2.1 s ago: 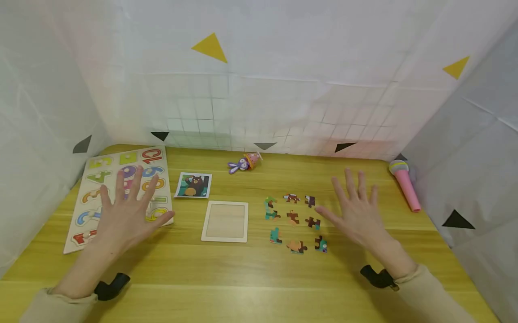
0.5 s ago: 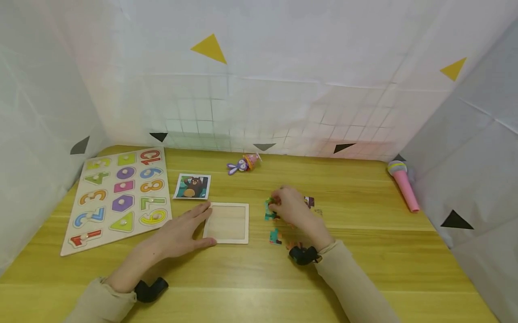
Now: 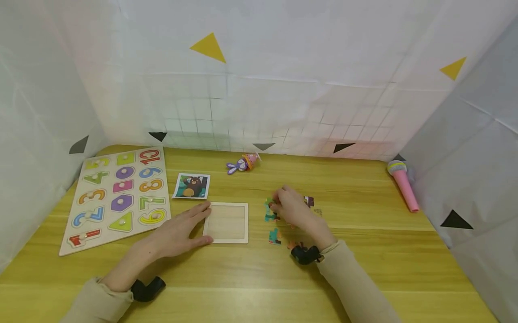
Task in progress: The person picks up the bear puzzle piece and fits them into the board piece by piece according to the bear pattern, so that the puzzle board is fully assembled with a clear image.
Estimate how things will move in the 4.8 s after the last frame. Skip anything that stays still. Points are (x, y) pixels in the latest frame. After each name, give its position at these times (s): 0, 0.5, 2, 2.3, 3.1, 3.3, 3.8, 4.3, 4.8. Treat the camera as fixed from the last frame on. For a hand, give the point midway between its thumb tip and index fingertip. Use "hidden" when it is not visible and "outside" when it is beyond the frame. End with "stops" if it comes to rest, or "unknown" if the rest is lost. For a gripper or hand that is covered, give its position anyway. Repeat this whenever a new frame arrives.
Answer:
green corner jigsaw piece: (269, 202) (269, 203) (240, 203) (227, 209) (215, 212) stops
right hand: (277, 204) (278, 202) (249, 203) (237, 208) (224, 212) (223, 211) (225, 211) (227, 210) (230, 209)

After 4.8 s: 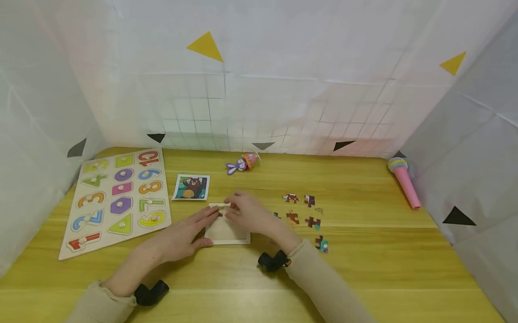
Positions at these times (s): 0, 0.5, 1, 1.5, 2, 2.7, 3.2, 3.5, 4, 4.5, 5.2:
right hand: (230, 209) (266, 196) (300, 193) (304, 197) (298, 200) (298, 201) (299, 201) (299, 201) (301, 198) stops

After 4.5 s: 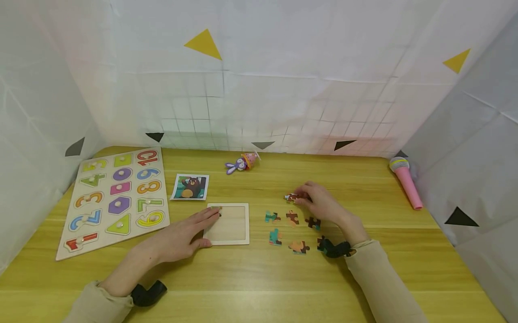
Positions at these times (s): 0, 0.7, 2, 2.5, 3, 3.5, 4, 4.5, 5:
bear face jigsaw piece: (291, 197) (290, 194) (252, 197) (240, 200) (228, 205) (228, 211) stops
right hand: (300, 198) (299, 195) (261, 198) (249, 201) (239, 204) (237, 211) stops

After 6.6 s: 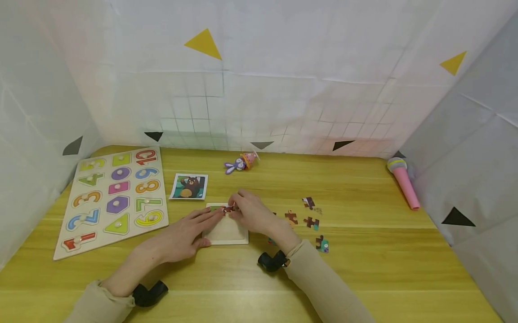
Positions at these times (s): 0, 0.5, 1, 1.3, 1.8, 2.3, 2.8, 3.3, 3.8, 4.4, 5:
right hand: (234, 211) (233, 211) (233, 211) (234, 212) (234, 212) (236, 214) (248, 213) (286, 203) (316, 201) stops

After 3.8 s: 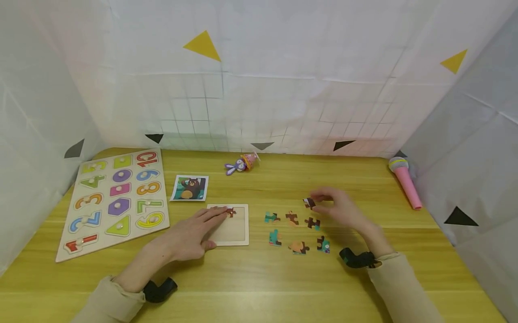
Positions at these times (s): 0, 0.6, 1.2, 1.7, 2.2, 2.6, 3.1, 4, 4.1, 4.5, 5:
dark brown corner jigsaw piece: (309, 203) (309, 203) (309, 205) (310, 205) (310, 205) (310, 205) (309, 202) (292, 201) (289, 202) (285, 202) (261, 203)
right hand: (317, 201) (317, 202) (318, 204) (317, 205) (318, 205) (318, 205) (318, 202) (301, 202) (298, 202) (292, 202) (269, 202)

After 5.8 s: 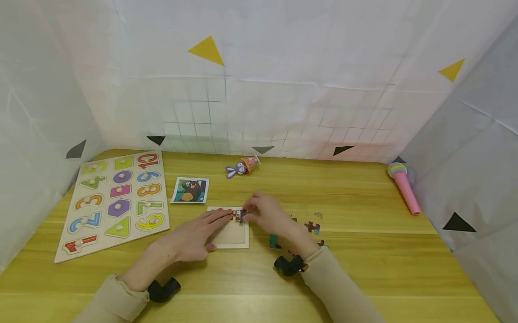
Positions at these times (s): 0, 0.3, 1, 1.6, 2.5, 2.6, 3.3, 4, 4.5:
left hand: (229, 230) (230, 230) (231, 229) (232, 230) (225, 232) (221, 232) stops
right hand: (248, 214) (246, 215) (246, 215) (246, 216) (245, 216) (245, 216) (246, 215) (251, 211) (271, 205)

